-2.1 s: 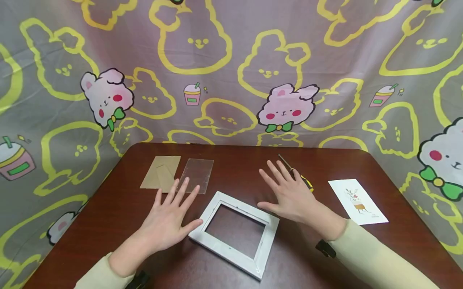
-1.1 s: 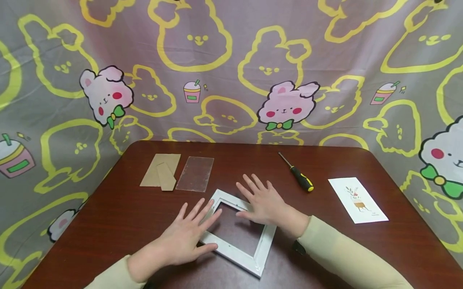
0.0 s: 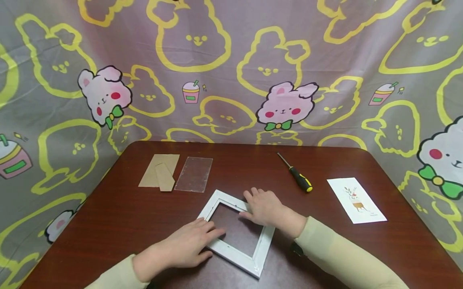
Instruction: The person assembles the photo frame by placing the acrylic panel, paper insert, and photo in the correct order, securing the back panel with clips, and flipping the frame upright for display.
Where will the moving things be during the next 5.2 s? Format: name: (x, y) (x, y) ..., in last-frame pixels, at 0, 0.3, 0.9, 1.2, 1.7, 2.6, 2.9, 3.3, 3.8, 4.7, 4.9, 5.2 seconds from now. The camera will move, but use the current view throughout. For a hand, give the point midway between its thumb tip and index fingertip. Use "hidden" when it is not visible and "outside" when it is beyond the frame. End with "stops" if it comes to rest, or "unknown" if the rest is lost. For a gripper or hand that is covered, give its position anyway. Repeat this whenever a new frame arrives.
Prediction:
white photo frame: (234, 230) (234, 230) (234, 230) (237, 227) (240, 223) (248, 210) (252, 207) (256, 205) stops
left hand: (218, 244) (216, 246) (214, 244) (214, 239) (213, 228) (222, 204) (230, 197) (234, 194) stops
right hand: (243, 207) (245, 206) (246, 207) (249, 206) (253, 204) (267, 204) (272, 205) (276, 205) stops

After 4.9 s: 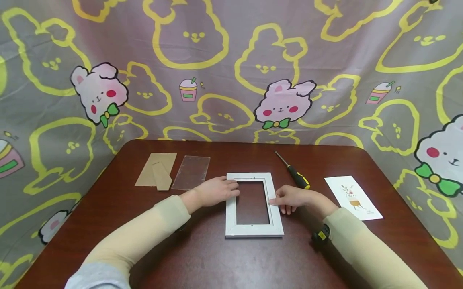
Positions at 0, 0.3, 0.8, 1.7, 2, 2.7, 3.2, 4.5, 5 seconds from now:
left hand: (231, 192) (231, 191) (206, 169) (195, 166) (195, 166) (191, 164) (190, 166) stops

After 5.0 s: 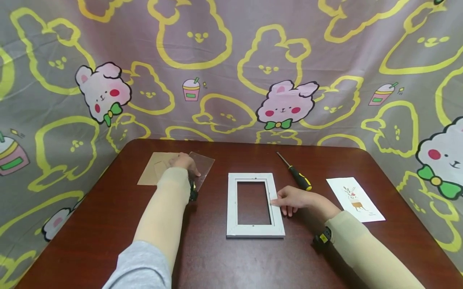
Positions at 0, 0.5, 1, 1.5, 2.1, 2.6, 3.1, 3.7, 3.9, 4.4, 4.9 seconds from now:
clear acrylic panel: (196, 171) (196, 171) (195, 171) (194, 170) (200, 164) (210, 164) (222, 168) (235, 179) (239, 184) (245, 193) (250, 199)
left hand: (190, 166) (190, 167) (187, 169) (185, 166) (190, 161) (200, 162) (211, 168) (222, 177) (226, 181) (232, 189) (238, 193)

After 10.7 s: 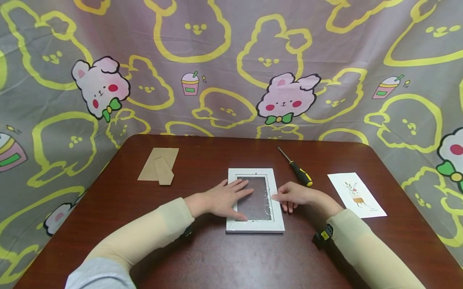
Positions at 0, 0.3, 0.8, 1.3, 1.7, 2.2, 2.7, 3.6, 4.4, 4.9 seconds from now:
right hand: (278, 202) (278, 202) (278, 202) (278, 202) (277, 202) (282, 201) (315, 187) unknown

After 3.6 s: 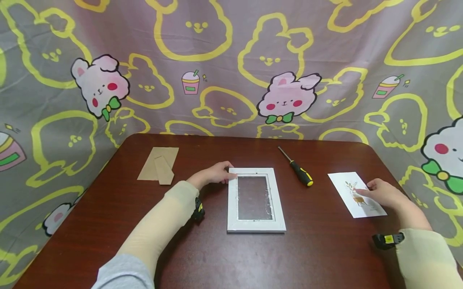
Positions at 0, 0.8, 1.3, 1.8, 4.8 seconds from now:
white deer picture card: hidden (356, 194) (356, 194) (356, 194) (351, 174)

